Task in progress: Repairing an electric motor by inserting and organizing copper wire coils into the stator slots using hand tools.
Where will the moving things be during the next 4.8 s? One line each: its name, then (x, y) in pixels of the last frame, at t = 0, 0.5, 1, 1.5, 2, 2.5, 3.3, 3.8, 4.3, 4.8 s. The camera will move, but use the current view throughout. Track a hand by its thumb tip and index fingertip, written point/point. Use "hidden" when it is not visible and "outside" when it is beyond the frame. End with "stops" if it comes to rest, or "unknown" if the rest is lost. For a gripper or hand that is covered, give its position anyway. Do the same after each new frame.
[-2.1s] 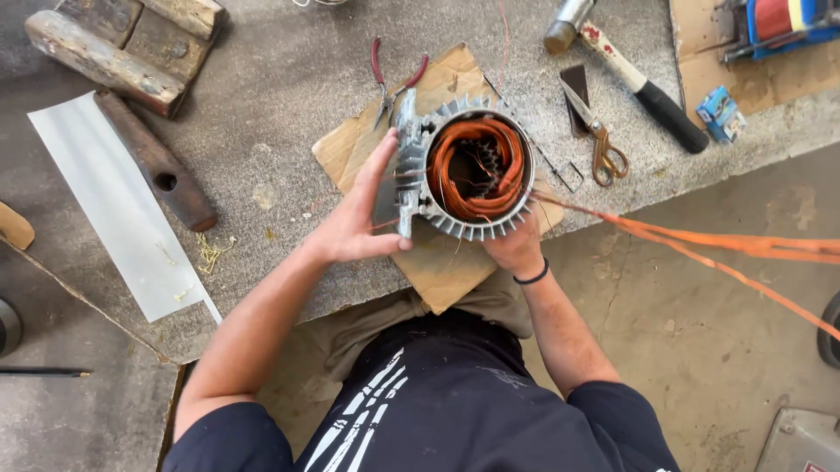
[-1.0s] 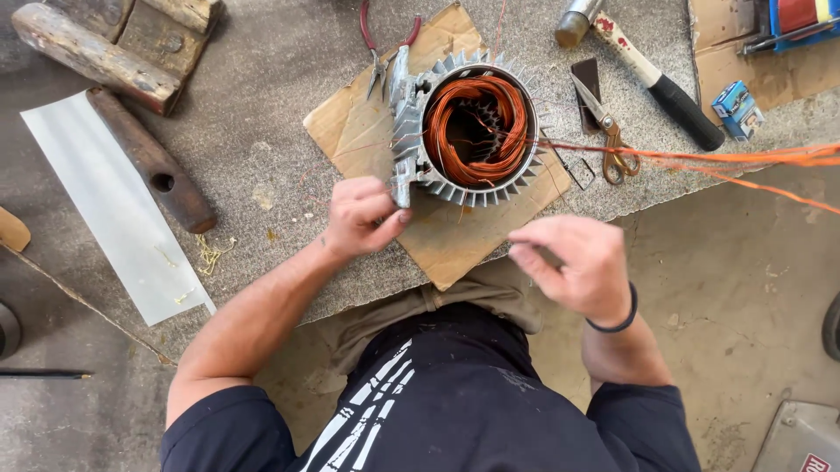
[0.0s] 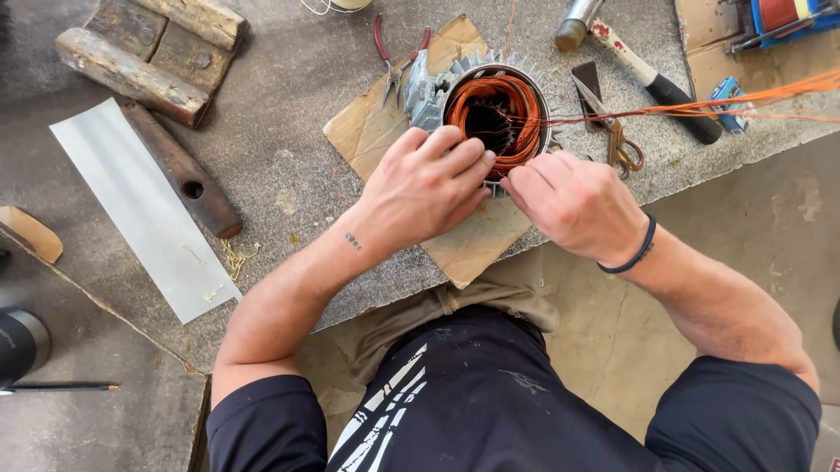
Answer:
left hand: (488, 185)/(482, 168) (492, 183)/(480, 168) (481, 181)/(481, 172) (483, 176)/(475, 173) (504, 164)/(497, 163) (502, 163)/(492, 170) (503, 170)/(483, 182) stops
right hand: (507, 185)/(515, 182) (500, 183)/(530, 174) (504, 175)/(526, 180) (514, 166)/(535, 175) (527, 157)/(522, 155) (518, 164)/(510, 158) (511, 162)/(507, 158) (514, 162)/(507, 163) (515, 163)/(509, 162) (529, 173)/(521, 170)

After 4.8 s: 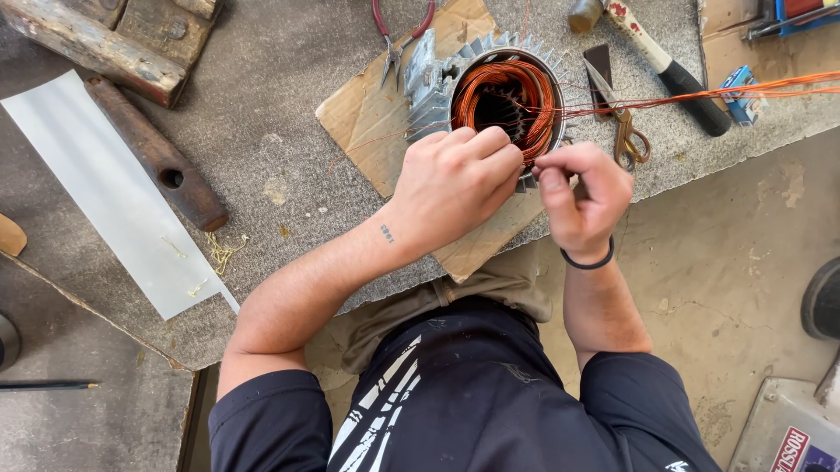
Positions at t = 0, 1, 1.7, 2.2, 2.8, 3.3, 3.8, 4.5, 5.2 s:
left hand: (517, 163)/(497, 173) (517, 162)/(499, 168) (514, 156)/(497, 168) (515, 158)/(499, 168) (512, 162)/(506, 160) (512, 156)/(502, 162) (512, 176)/(503, 170) (522, 170)/(518, 178) (504, 151)/(504, 157)
right hand: (548, 166)/(538, 161) (516, 189)/(518, 175) (523, 206)/(529, 149) (533, 204)/(535, 161) (525, 195)/(531, 155) (511, 200)/(527, 145) (507, 186)/(519, 177) (528, 147)/(539, 151) (526, 153)/(533, 153)

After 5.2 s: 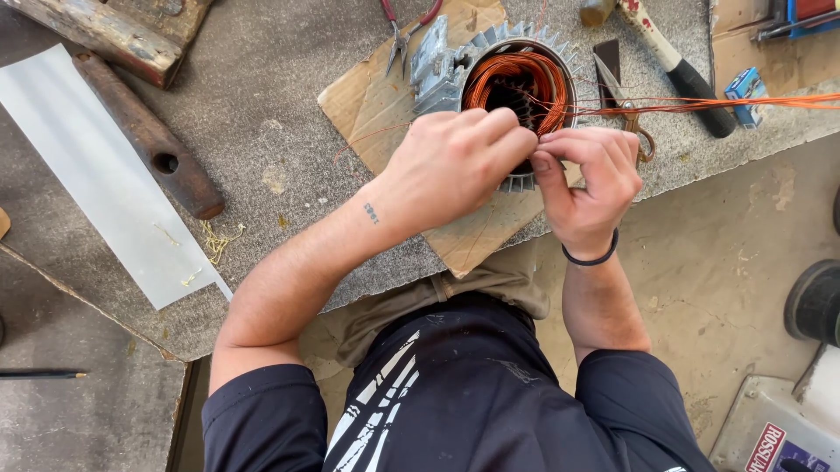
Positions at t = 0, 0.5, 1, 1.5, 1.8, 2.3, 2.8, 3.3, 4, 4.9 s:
left hand: (513, 146)/(512, 151) (512, 152)/(501, 160) (530, 161)/(517, 169) (518, 151)/(503, 156) (530, 162)/(517, 168) (521, 150)/(533, 159) (516, 150)/(507, 155) (521, 175)/(520, 174) (525, 154)/(517, 162) (507, 143)/(502, 156)
right hand: (535, 148)/(542, 148) (548, 172)/(553, 162) (524, 164)/(539, 148) (530, 157)/(533, 153) (543, 149)/(544, 149) (512, 168)/(532, 162) (510, 158)/(531, 159) (540, 142)/(547, 145) (515, 171)/(534, 159) (527, 166)/(539, 162)

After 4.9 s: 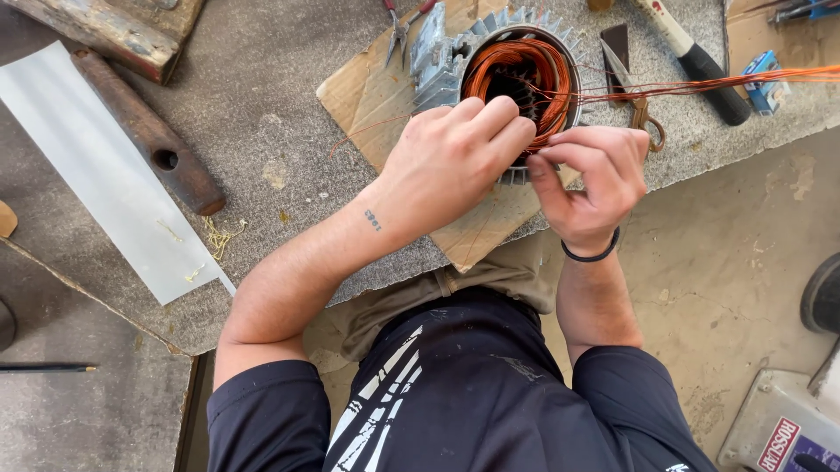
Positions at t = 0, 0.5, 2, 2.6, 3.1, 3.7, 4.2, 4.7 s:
left hand: (507, 132)/(503, 146) (512, 159)/(521, 164) (522, 154)/(513, 157) (507, 133)/(491, 140) (514, 142)/(516, 139) (482, 111)/(485, 109) (462, 132)/(459, 146) (489, 120)/(491, 119)
right hand: (528, 156)/(541, 151) (529, 137)/(532, 133) (537, 153)/(541, 145) (513, 166)/(532, 144) (574, 171)/(576, 160) (626, 195)/(613, 182) (537, 174)/(529, 160) (508, 112)/(512, 114)

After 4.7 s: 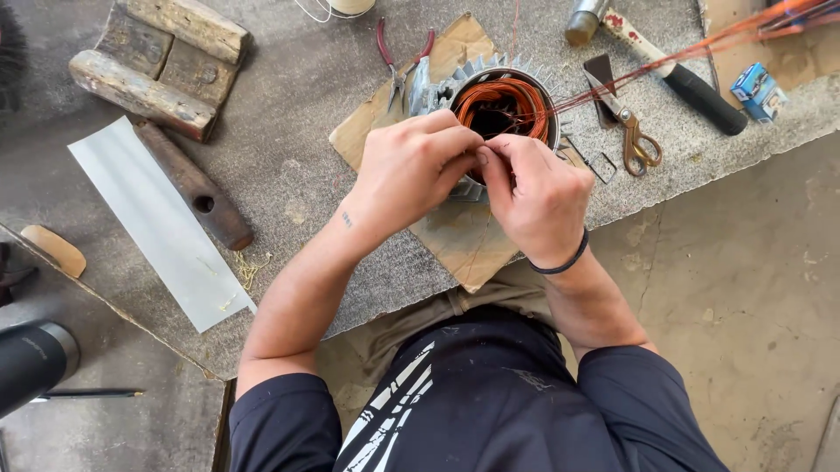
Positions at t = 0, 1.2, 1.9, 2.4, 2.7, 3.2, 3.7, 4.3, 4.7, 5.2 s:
red-handled pliers: (399, 73) (410, 56) (289, 54) (539, 254) (619, 170) (568, 145) (571, 145) (574, 145) (568, 142) (673, 79)
left hand: (474, 152)/(477, 151) (376, 85)/(401, 70) (285, 63)/(289, 50) (532, 251)/(551, 242) (540, 184)/(532, 162) (562, 162)/(551, 164) (562, 162)/(539, 172) (558, 160)/(544, 167) (556, 158)/(536, 168) (561, 159)/(544, 168)
right hand: (488, 144)/(493, 145) (608, 205)/(617, 203) (566, 256)/(569, 252) (531, 247)/(526, 224) (613, 181)/(607, 156) (568, 152)/(570, 141) (634, 97)/(617, 130) (568, 170)/(587, 111) (572, 159)/(576, 112) (668, 102)/(660, 75)

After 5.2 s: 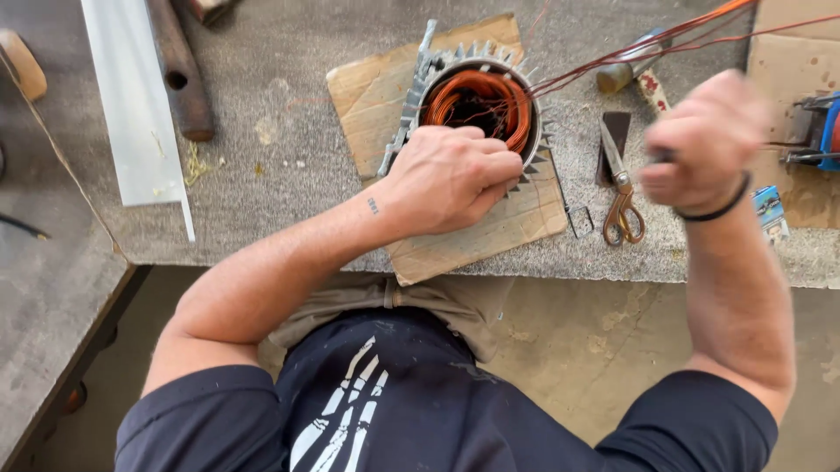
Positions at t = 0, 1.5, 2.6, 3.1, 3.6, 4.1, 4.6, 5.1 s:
finned motor stator with copper windings: (472, 117) (476, 116) (452, 136) (460, 125) (468, 121) (463, 125) (454, 129) (454, 129)
red-handled pliers: (660, 156) (550, 192) (514, 275) (452, 139) (458, 139) (465, 140) (471, 140) hidden
left hand: (514, 180)/(496, 184) (515, 179)/(495, 185) (445, 146)/(449, 137) (434, 133)/(417, 143) (432, 137)/(433, 129) (449, 131)/(440, 132) (446, 140)/(438, 134) (454, 150)/(441, 148)
right hand: (644, 175)/(653, 150) (515, 196)/(522, 172) (495, 274)/(501, 251) (443, 145)/(461, 130) (433, 133)/(462, 158) (450, 145)/(446, 163) (442, 153)/(506, 155) (440, 167)/(509, 158)

